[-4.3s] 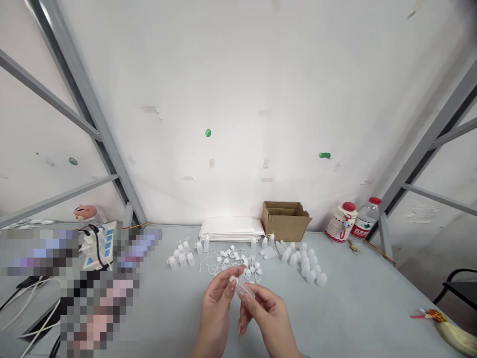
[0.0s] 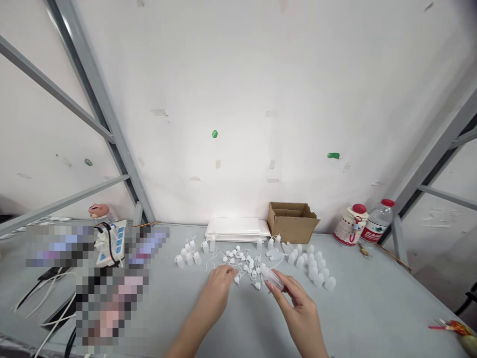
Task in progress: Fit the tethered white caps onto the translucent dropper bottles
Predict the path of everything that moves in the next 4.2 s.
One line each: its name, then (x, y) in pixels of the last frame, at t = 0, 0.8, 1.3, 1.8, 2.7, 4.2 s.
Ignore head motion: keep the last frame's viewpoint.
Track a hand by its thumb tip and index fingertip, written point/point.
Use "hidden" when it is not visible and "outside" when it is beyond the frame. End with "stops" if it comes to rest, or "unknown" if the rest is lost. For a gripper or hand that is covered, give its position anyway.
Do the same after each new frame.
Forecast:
translucent dropper bottle: (273, 278) (275, 288) (261, 290) (261, 292) (257, 289) (252, 292)
thin white cap tether: hidden (282, 268) (266, 272) (260, 276) (253, 279) (234, 308)
white nozzle cap: (236, 272) (237, 268) (251, 275) (249, 279) (246, 282) (246, 284)
left hand: (226, 281)/(241, 272) (238, 270)/(240, 266) (255, 278)/(260, 274) (251, 276)/(259, 275) (243, 275)/(253, 279) (243, 276)/(244, 282)
right hand: (268, 286)/(268, 273) (271, 291)/(267, 286) (258, 292)/(254, 290) (256, 295)/(256, 292) (256, 288)/(254, 289) (258, 286)/(252, 303)

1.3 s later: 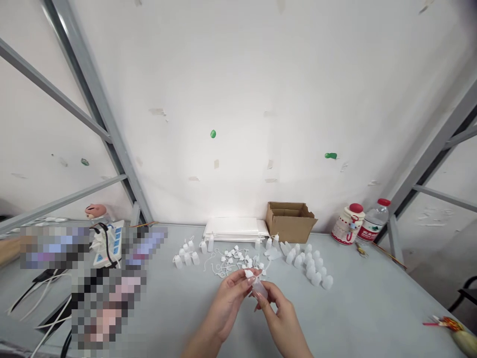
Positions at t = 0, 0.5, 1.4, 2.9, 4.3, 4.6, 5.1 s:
translucent dropper bottle: (259, 289) (259, 291) (255, 288) (250, 291) (248, 295) (247, 299) (263, 285)
thin white cap tether: (264, 271) (259, 275) (251, 278) (233, 307) (235, 292) (234, 287) (248, 281)
white nozzle cap: (249, 274) (247, 279) (244, 281) (244, 283) (243, 285) (242, 287) (256, 272)
left hand: (253, 278)/(258, 274) (249, 275)/(257, 275) (241, 274)/(251, 278) (241, 276)/(242, 282) (242, 275)/(246, 278) (242, 277)/(245, 280) (233, 264)/(245, 266)
right hand: (256, 292)/(252, 290) (254, 295)/(254, 291) (254, 287)/(252, 289) (256, 286)/(250, 303) (245, 299)/(249, 293) (245, 300)/(242, 308) (260, 286)/(262, 289)

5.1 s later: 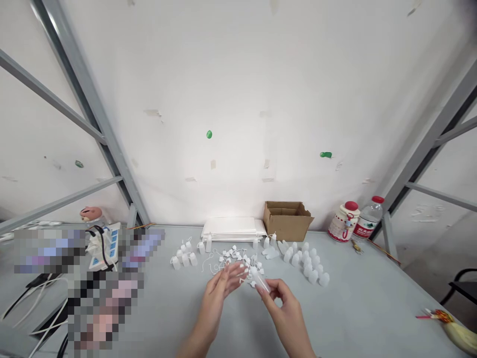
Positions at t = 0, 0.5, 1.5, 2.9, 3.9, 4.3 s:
translucent dropper bottle: (261, 283) (266, 281) (263, 293) (263, 298) stops
thin white cap tether: (245, 280) (249, 282) (245, 301) (245, 309) (245, 303) (243, 305)
white nozzle cap: (253, 271) (259, 267) (249, 288) (250, 295) (249, 288) (247, 290)
left hand: (230, 264)/(243, 265) (243, 280)/(241, 279) (238, 283)/(237, 279) (240, 291)/(241, 289) (237, 284)/(241, 286) (238, 284)/(241, 290)
right hand: (258, 285)/(260, 287) (264, 286)/(266, 280) (266, 300)/(263, 290) (268, 302)/(264, 295) (266, 301)/(263, 292) (263, 302)/(260, 296)

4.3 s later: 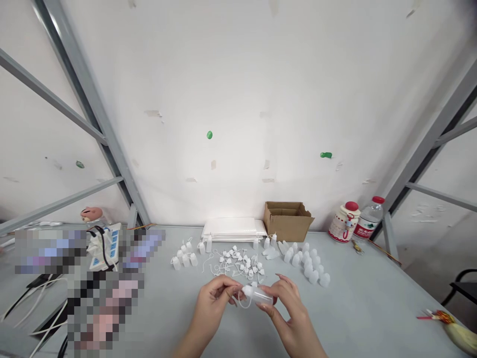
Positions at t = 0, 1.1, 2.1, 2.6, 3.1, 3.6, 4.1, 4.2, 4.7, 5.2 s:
translucent dropper bottle: (262, 297) (208, 278) (180, 272) stops
thin white cap tether: (244, 305) (216, 276) hidden hidden hidden hidden hidden hidden hidden hidden
white nozzle cap: (247, 290) (208, 274) (179, 266) stops
translucent dropper bottle: (314, 277) (314, 277) (314, 277) (315, 274) (298, 282) (284, 285) (252, 287) (252, 288) (255, 285) (256, 286)
left hand: (239, 285)/(242, 291) (217, 278)/(217, 272) (200, 283)/(197, 278) (241, 294)/(244, 282) (247, 281)/(250, 279) (242, 266)/(241, 270) (246, 271)/(245, 276) (246, 272)/(245, 276) (247, 276)/(252, 272) (247, 278)/(247, 272)
right hand: (263, 303)/(261, 297) (245, 299)/(239, 290) (271, 280)/(267, 276) (315, 269)/(317, 269) (299, 271)/(299, 278) (279, 283)/(278, 285) (248, 294)/(246, 294) (248, 295)/(247, 296) (250, 289)/(250, 288) (253, 288)/(251, 284)

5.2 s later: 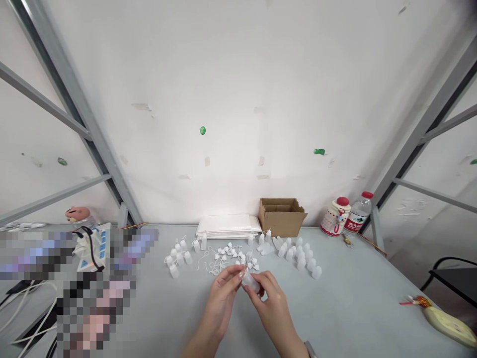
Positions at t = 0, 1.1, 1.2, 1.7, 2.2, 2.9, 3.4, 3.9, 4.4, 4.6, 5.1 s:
translucent dropper bottle: (250, 281) (248, 279) (248, 280) (243, 283) (244, 282) (242, 283) (245, 284) (247, 285) (242, 289) (241, 289) (242, 285)
left hand: (242, 274)/(242, 268) (239, 275)/(249, 264) (239, 275)/(248, 266) (244, 288)/(247, 272) (237, 274)/(246, 268) (244, 286)/(246, 275) (241, 272)/(246, 265) (238, 279)/(246, 265) (236, 278)/(243, 273) stops
right hand: (247, 283)/(246, 280) (248, 286)/(246, 274) (249, 287)/(245, 274) (248, 290)/(242, 277) (246, 288)/(242, 271) (246, 291)/(241, 277) (244, 289)/(240, 277) (247, 290)/(245, 288) (244, 294)/(240, 292) (241, 294)/(239, 293) (240, 292)/(238, 295)

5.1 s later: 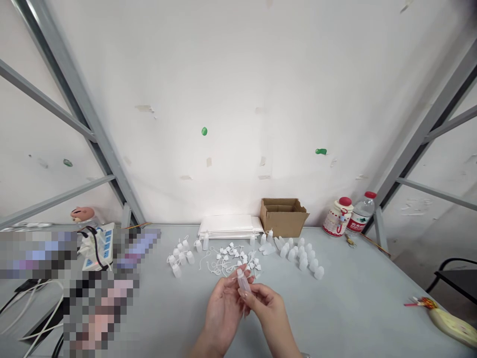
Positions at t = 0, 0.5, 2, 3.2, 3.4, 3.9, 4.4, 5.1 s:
thin white cap tether: (244, 272) (242, 273) (241, 275) (235, 275) (238, 274) (241, 270) stops
right hand: (242, 292)/(240, 294) (245, 291)/(242, 304) (250, 281)/(247, 301) (248, 279)/(239, 295) (243, 285)/(239, 280) (245, 290)/(245, 277) stops

